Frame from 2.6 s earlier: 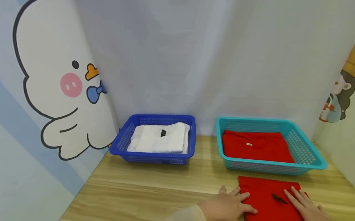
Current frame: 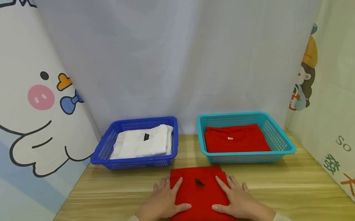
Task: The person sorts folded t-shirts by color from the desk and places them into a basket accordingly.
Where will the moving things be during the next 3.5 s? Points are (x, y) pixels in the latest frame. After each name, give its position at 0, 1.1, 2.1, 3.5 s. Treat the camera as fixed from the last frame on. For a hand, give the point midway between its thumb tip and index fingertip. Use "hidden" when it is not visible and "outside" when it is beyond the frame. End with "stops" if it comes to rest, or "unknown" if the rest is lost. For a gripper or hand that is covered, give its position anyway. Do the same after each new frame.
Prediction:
folded red t-shirt with black tag: (199, 193) (201, 195) (229, 146) (237, 136)
left hand: (184, 187) (185, 186) (207, 138) (220, 130)
right hand: (210, 185) (209, 183) (234, 137) (241, 130)

